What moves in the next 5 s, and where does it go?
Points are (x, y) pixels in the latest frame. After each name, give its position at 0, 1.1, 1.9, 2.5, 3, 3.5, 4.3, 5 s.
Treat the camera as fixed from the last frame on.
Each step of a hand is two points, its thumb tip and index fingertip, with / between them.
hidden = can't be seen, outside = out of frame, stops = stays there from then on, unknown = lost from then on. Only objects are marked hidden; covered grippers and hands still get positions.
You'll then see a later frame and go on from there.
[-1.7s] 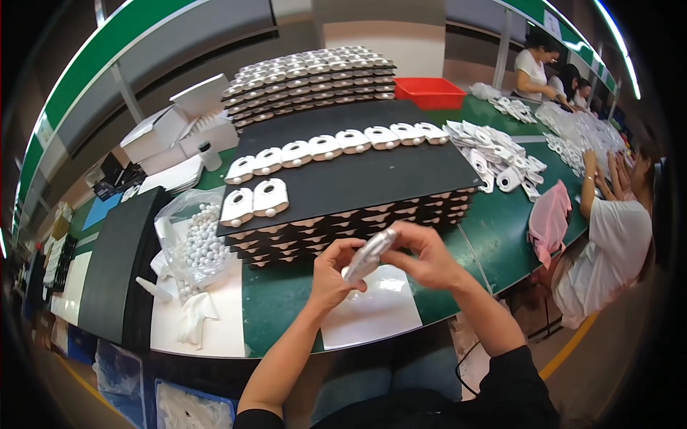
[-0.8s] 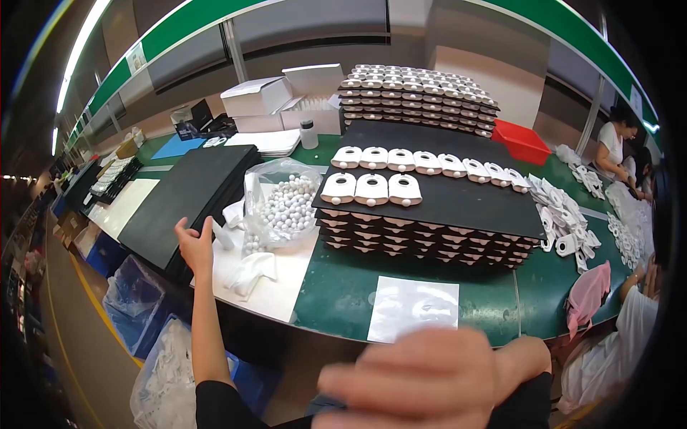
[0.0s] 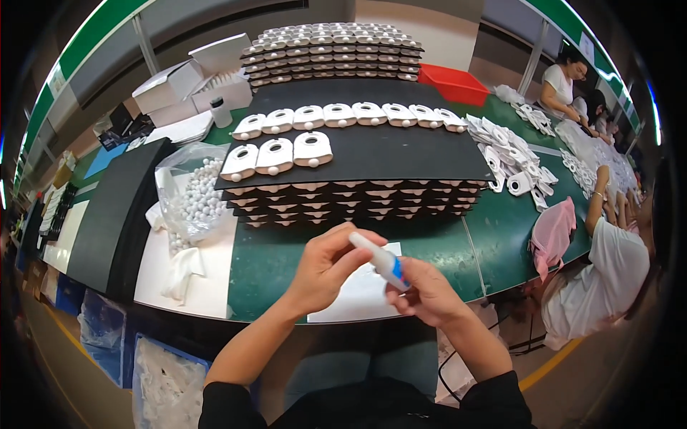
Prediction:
glue bottle with blue label: (391, 269) (386, 254) (402, 233) (396, 243) (402, 236) (404, 223) (371, 245) (150, 244)
white glue bottle cap: (362, 242) (350, 213) (355, 215) (359, 220) (359, 220) (349, 213) (350, 218) (136, 233)
left hand: (367, 247)/(377, 242) (358, 217)/(354, 207) (360, 222)/(360, 210) (364, 225)/(364, 217) (363, 227)/(363, 219) (351, 215)/(357, 213) (359, 231)/(362, 220) (145, 233)/(143, 240)
right hand: (409, 258)/(383, 267) (372, 257)/(397, 255) (399, 227)/(404, 236) (388, 240)/(398, 243) (394, 233)/(401, 240) (413, 217)/(409, 225) (387, 241)/(377, 235) (425, 222)/(409, 226)

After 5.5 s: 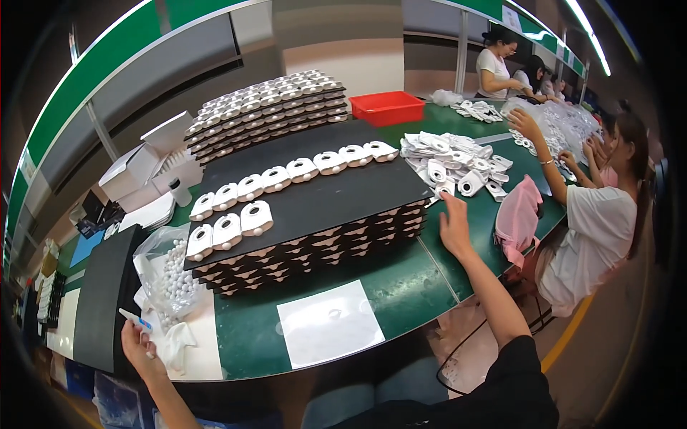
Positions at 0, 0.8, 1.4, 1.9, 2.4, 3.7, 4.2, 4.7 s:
white plastic casing with round hole: (444, 190) (450, 255) (344, 299) (340, 305) (368, 277) (369, 273) (330, 264) (290, 209)
small white plastic ball: hidden (321, 266) (314, 268) (314, 264) (328, 275) (341, 282) (319, 253) (296, 222)
left hand: (127, 323)/(132, 321) (316, 264)/(325, 267) (312, 272)/(314, 259) (311, 268)/(316, 258) (328, 277)/(329, 271) (337, 284)/(342, 289) (326, 278)/(326, 289) (292, 259)/(315, 280)
right hand: (445, 215)/(444, 197) (461, 268)/(460, 265) (357, 303)/(354, 298) (353, 306)/(352, 300) (368, 283)/(363, 275) (370, 277)/(365, 271) (342, 267)/(338, 256) (304, 196)/(307, 194)

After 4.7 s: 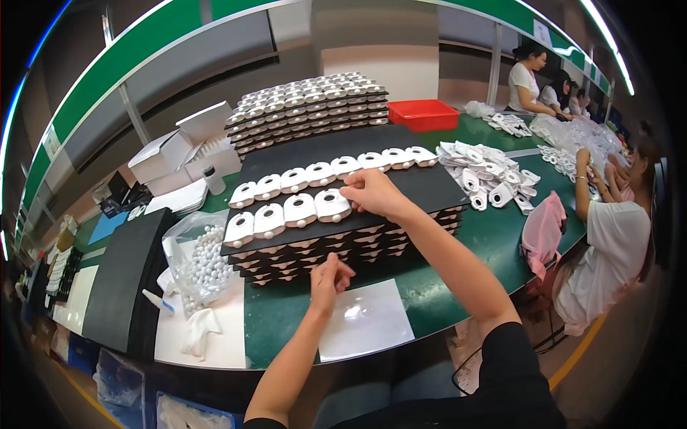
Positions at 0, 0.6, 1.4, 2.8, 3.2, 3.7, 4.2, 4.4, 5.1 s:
white plastic casing with round hole: hidden (480, 203) (467, 259) (373, 301) (374, 305) (407, 270) (405, 273) (405, 273) (378, 244)
small white plastic ball: hidden hidden hidden (355, 262) (358, 264) (377, 282) (376, 284) (377, 284) (372, 240)
left hand: (329, 254)/(349, 276) (187, 253)/(193, 247) (207, 245)/(202, 245) (354, 266)/(357, 253) (359, 271)/(360, 259) (377, 287)/(375, 280) (375, 289)/(371, 287) (375, 289)/(371, 287) (367, 279)/(358, 280)
right hand: (345, 194)/(348, 191) (479, 219)/(479, 210) (481, 269)/(469, 246) (385, 304)/(385, 298) (386, 305)/(383, 299) (408, 275)/(403, 270) (406, 276)/(401, 276) (406, 276)/(401, 276) (389, 248)/(384, 236)

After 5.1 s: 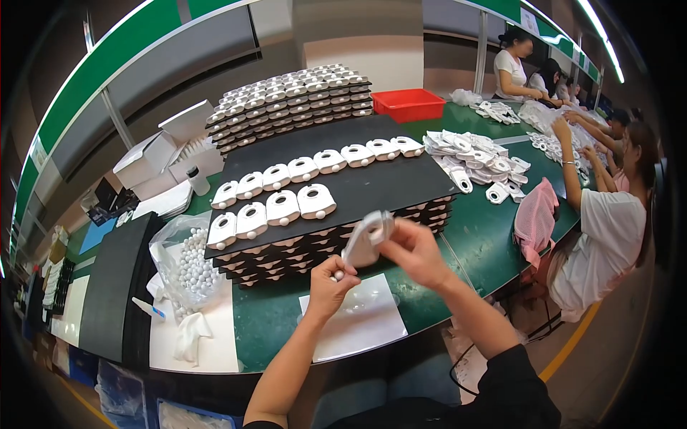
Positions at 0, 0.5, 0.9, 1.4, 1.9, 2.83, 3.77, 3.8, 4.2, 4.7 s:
white plastic casing with round hole: (367, 239) (349, 188) stops
white plastic casing with round hole: hidden hidden hidden (465, 232) (460, 268) (364, 298) (397, 269) (398, 269) (391, 271) (377, 226)
white plastic casing with round hole: hidden hidden hidden (467, 209) (471, 237) stops
small white plastic ball: (362, 234) (356, 202) stops
small white plastic ball: hidden hidden hidden (341, 265) (349, 265) (347, 260) (365, 277) (366, 278) (370, 286) (378, 252)
left hand: (359, 275)/(349, 276) (343, 269)/(344, 263) (341, 259)/(347, 259) (336, 259)/(348, 260) (348, 271)/(350, 260) (344, 266)/(348, 252) (366, 284)/(363, 274) (366, 286)/(364, 275) (373, 295)/(364, 284) (362, 283)/(354, 276)
right hand: (379, 243)/(374, 230) (361, 174)/(362, 170) (465, 171)/(467, 162) (461, 246)/(461, 238) (473, 271)/(463, 253) (377, 299)/(376, 294) (399, 273)/(392, 266) (399, 273)/(392, 266) (394, 275)/(388, 269) (395, 229)/(393, 214)

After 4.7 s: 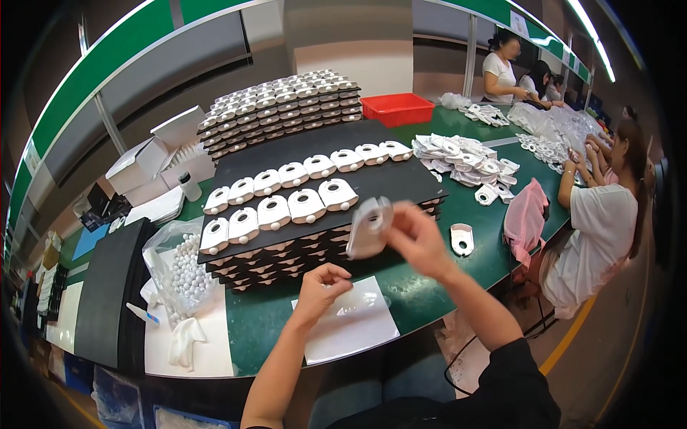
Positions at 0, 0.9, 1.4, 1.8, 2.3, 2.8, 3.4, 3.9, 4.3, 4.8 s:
white plastic casing with round hole: (368, 228) (370, 185) stops
white plastic casing with round hole: (462, 239) (462, 239) (466, 245) (434, 261) (372, 291) (356, 301) (363, 297) (388, 268) (386, 270) (381, 270)
small white plastic ball: (370, 254) (380, 195) stops
small white plastic ball: hidden hidden (328, 275) (331, 269) (332, 262) (334, 263) (341, 267) (361, 280) (361, 284) (390, 235)
left hand: (354, 286)/(347, 279) (338, 272)/(339, 263) (322, 261)/(335, 268) (328, 265)/(329, 266) (327, 261)/(338, 261) (332, 265)/(336, 258) (341, 273)/(343, 262) (359, 284)/(363, 276) (361, 290)/(363, 278) (359, 291)/(352, 267)
right hand: (387, 232)/(384, 217) (461, 190)/(456, 183) (479, 249)/(466, 241) (442, 264)/(438, 258) (379, 299)/(375, 293) (371, 303)/(370, 296) (376, 297)/(371, 289) (391, 276)/(383, 267) stops

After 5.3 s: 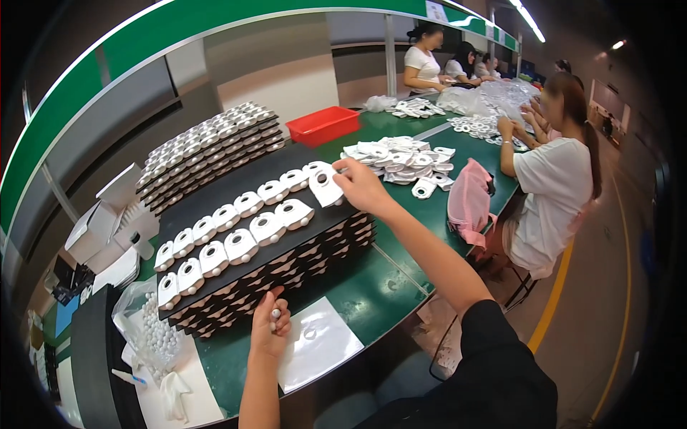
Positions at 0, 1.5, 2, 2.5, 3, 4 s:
white plastic casing with round hole: (325, 187) (316, 199) stops
white plastic casing with round hole: (424, 188) (404, 249) (383, 257) (342, 288) (308, 326) (329, 290)
small white plastic ball: (276, 313) (277, 303) (280, 300) (284, 297) (285, 295) (305, 306)
left hand: (268, 293)/(281, 292) (269, 296)/(282, 297) (279, 300)/(282, 293) (282, 299)/(290, 301) (283, 299)/(287, 293) (309, 314)/(304, 303)
right hand: (335, 179)/(336, 170) (417, 251)/(402, 236) (391, 259)/(392, 252) (357, 289)/(355, 285) (325, 322)/(322, 318) (336, 296)/(328, 289)

